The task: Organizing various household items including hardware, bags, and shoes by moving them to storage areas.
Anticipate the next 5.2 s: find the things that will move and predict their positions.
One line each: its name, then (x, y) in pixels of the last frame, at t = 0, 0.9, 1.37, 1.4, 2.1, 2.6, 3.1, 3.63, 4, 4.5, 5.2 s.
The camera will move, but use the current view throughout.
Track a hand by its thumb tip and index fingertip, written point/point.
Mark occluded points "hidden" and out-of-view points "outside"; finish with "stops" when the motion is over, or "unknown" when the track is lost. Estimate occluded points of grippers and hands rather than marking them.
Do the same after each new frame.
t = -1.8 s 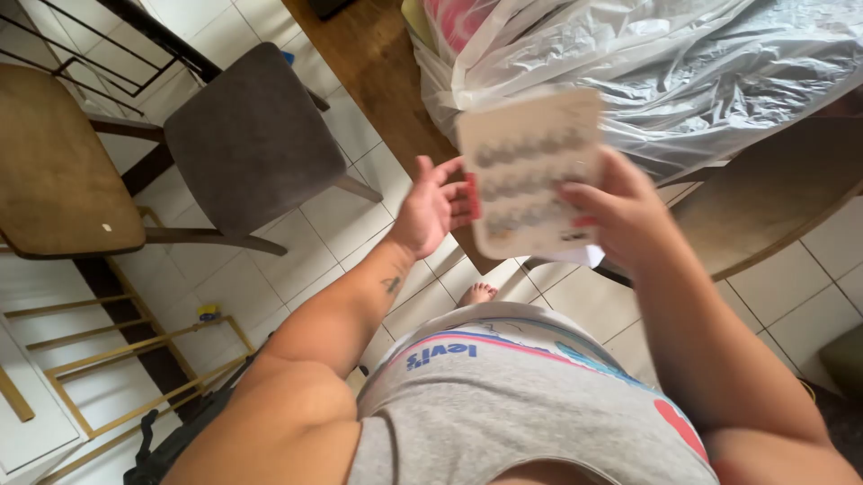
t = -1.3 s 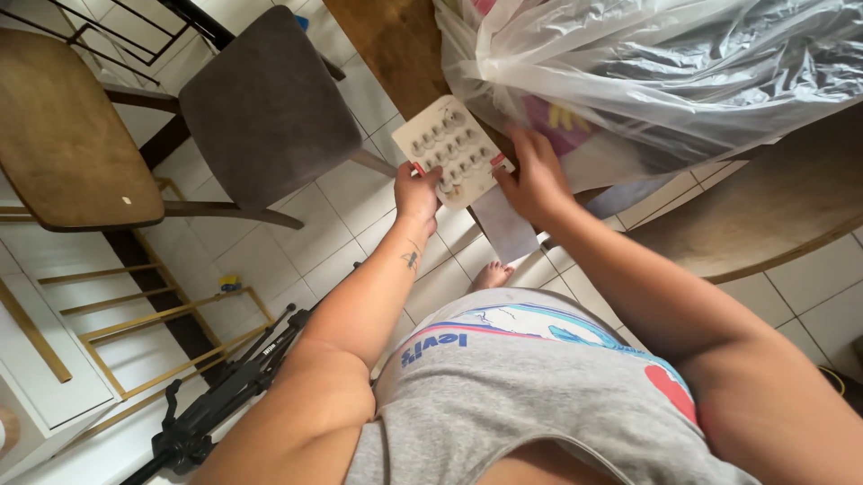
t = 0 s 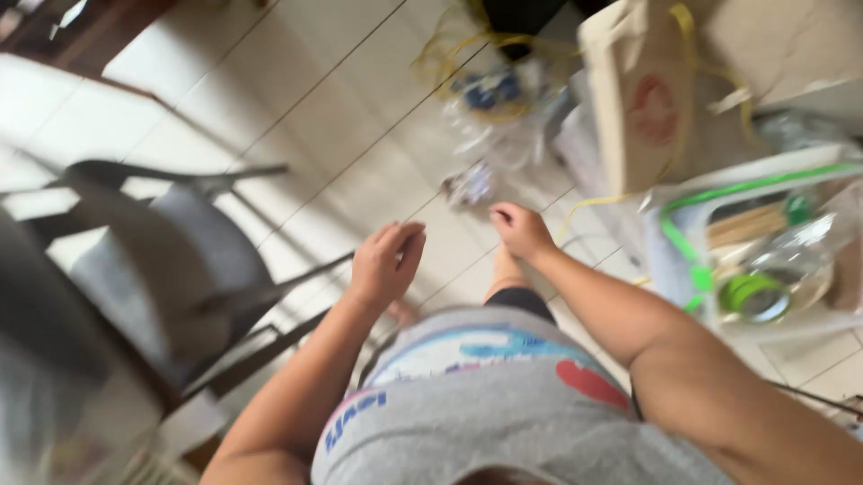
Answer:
brown paper bag with red logo: (639, 97) outside outside outside (679, 211) (623, 68) (640, 22) (625, 34) (568, 55) (507, 41) (495, 103)
left hand: (422, 237)/(421, 230) (708, 155)/(690, 55) (704, 30)/(713, 19) (714, 26)/(722, 16) (616, 198)/(610, 209) (590, 60)/(590, 81) (454, 24)/(441, 40) (621, 75)/(580, 107) (681, 132)/(631, 151) (491, 88)/(481, 92) (439, 98)/(426, 111)
right hand: (492, 216)/(491, 210) (740, 32)/(737, 29) (802, 78)/outside (804, 81)/outside (641, 119)/(641, 115) (595, 140)/(605, 79) (741, 36)/outside (530, 112)/(521, 103) (484, 87)/(477, 78) (493, 97)/(484, 87) (713, 51)/(710, 34)

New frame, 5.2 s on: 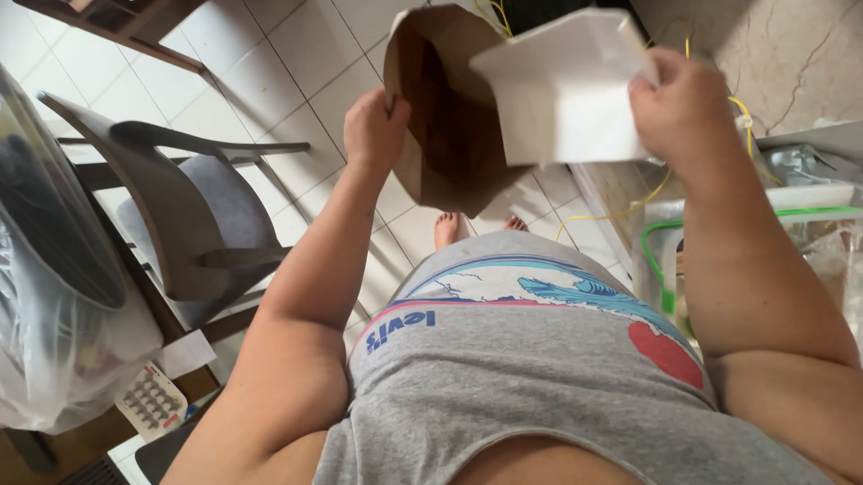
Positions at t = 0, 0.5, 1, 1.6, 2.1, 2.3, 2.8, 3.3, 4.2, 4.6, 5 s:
brown paper bag with red logo: (452, 108) (444, 116) (464, 144) hidden hidden hidden hidden hidden (477, 132) (477, 132) hidden
white paper sheets: (569, 92) (650, 88) (620, 57) (348, 233) (210, 430) (189, 464) (241, 394) (485, 356) outside outside outside
left hand: (405, 99)/(394, 109) (423, 111)/(416, 120) (443, 134)/(441, 135) (344, 247)/(353, 224) (255, 413)/(252, 379) (233, 446)/(228, 413) (266, 375)/(267, 351) (422, 274)/(432, 258) (625, 424)/(629, 422) outside outside
right hand: (636, 81)/(640, 65) (717, 88)/(714, 57) (691, 62)/(691, 34) (441, 157)/(428, 144) (297, 302)/(280, 295) (258, 311)/(252, 307) (341, 244)/(332, 233) (573, 307)/(573, 276) outside outside outside

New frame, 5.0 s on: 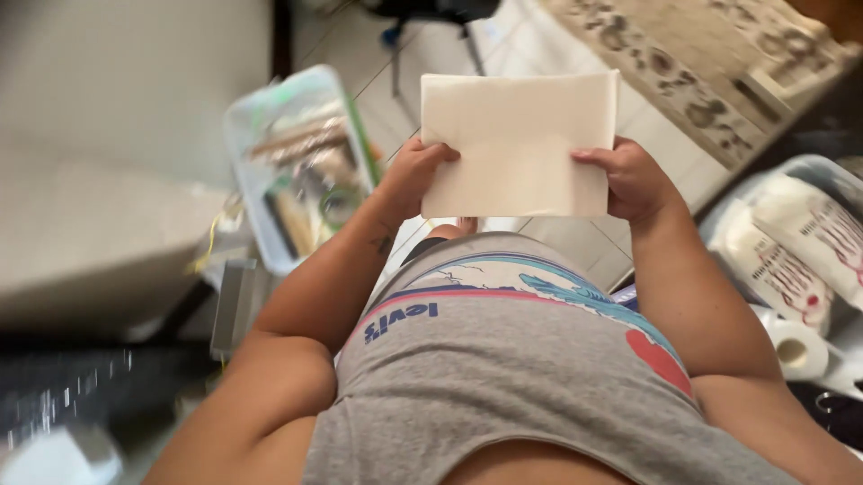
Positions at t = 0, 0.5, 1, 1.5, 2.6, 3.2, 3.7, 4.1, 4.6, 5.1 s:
white paper sheets: (519, 145) (672, 21) (854, 27) outside outside outside stops
roll of clear plastic bags: (707, 350) (707, 350) (707, 350) (707, 350) (707, 350) (642, 386) outside outside outside (849, 205)
left hand: (454, 152)/(461, 145) outside outside outside outside outside outside outside outside outside
right hand: (580, 151)/(566, 138) (730, 41)/(724, 35) outside outside outside/(859, 113) (658, 361)/(621, 406) outside outside outside outside

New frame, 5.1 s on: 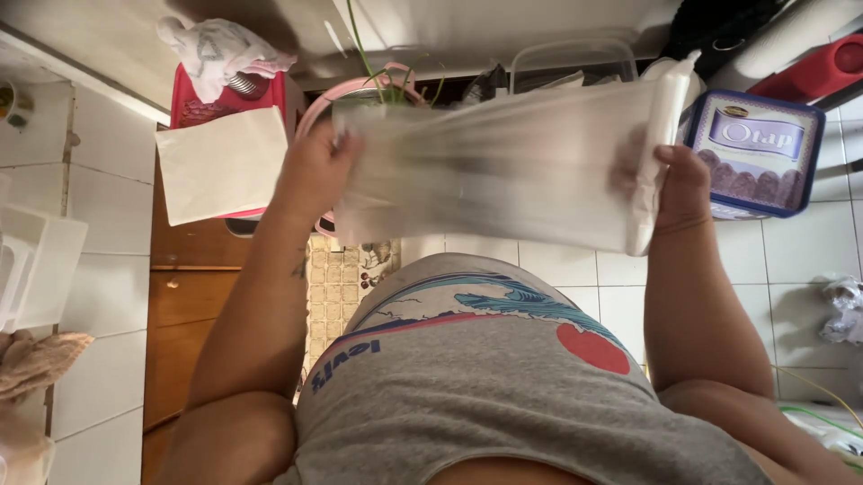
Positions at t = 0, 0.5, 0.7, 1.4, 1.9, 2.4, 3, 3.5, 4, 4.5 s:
roll of clear plastic bags: (661, 159) (623, 170) (625, 183) (756, 148) (724, 171) (724, 171) hidden hidden hidden hidden
clear plastic bag: (479, 168) (514, 236) (511, 237) (476, 193) (458, 184) (252, 248) (171, 372) (201, 354) (187, 283) (172, 238)
left hand: (360, 141)/(355, 139) (546, 191)/(518, 210) (549, 203)/(510, 223) (487, 193)/(484, 188) (374, 281)/(371, 273) (149, 308)/(181, 308) (146, 384)/(158, 390) (157, 365)/(160, 356) (196, 306)/(186, 310) (178, 277)/(178, 256)
right hand: (656, 155)/(644, 150) (604, 153)/(591, 148) (608, 165)/(597, 166) (698, 115)/(780, 86) (572, 95)/(568, 108) (341, 191)/(356, 182) (163, 354)/(194, 352) (170, 289)/(180, 274) (174, 257)/(179, 246) (171, 189)/(166, 185)

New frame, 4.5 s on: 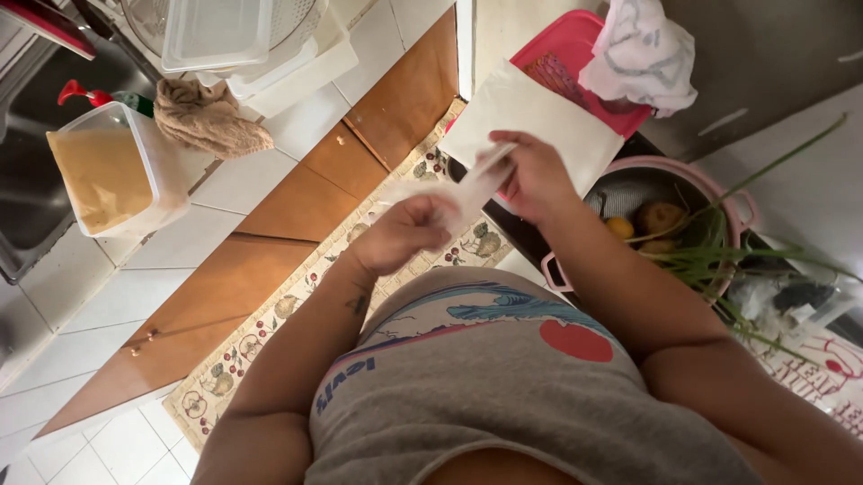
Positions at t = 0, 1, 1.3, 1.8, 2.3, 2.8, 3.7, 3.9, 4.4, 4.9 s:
white paper sheets: (537, 124) (538, 141) (527, 141) (514, 142) (513, 141) (486, 122) (471, 165) (410, 209) (312, 291) (193, 393)
clear plastic bag: (461, 193) (474, 178) (482, 214) (490, 217) (446, 155) (461, 150) (438, 175) (395, 241) hidden hidden
left hand: (444, 236)/(457, 216) (473, 166)/(462, 160) (490, 189)/(489, 175) (490, 198)/(488, 190) (461, 171)/(446, 154) (493, 187)/(479, 179) (441, 210)/(436, 190) (396, 229)/(396, 211) (334, 312)/(313, 299) (218, 406)/(188, 401)
right hand: (501, 152)/(491, 137) (590, 152)/(596, 148) (546, 154)/(561, 136) (515, 177)/(565, 102) (553, 158)/(555, 131) (521, 178)/(512, 152) (475, 196)/(470, 183) (437, 224)/(420, 198) (328, 299)/(304, 282) (207, 398)/(198, 382)

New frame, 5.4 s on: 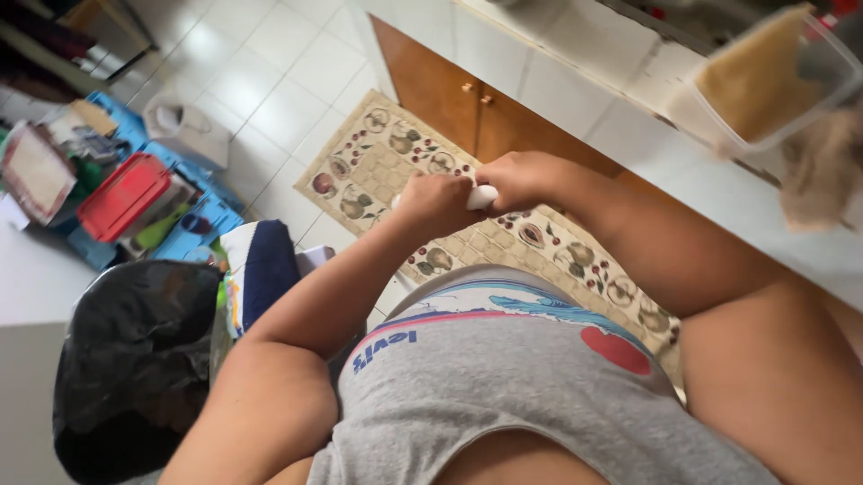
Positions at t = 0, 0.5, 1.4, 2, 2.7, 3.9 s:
white paper sheets: (481, 197) (416, 95) (278, 30) (135, 29) (52, 8) (77, 3)
clear plastic bag: hidden (405, 159) (261, 85) (114, 78) (29, 15) outside
left hand: (485, 223)/(461, 199) (420, 129)/(408, 125) (249, 72)/(259, 69) (159, 86)/(124, 62) (133, 18)/outside (130, 33)/(124, 38)
right hand: (492, 227)/(483, 206) (388, 21)/(377, 18) outside/(271, 2) (148, 19)/(125, 7) (80, 1)/outside outside

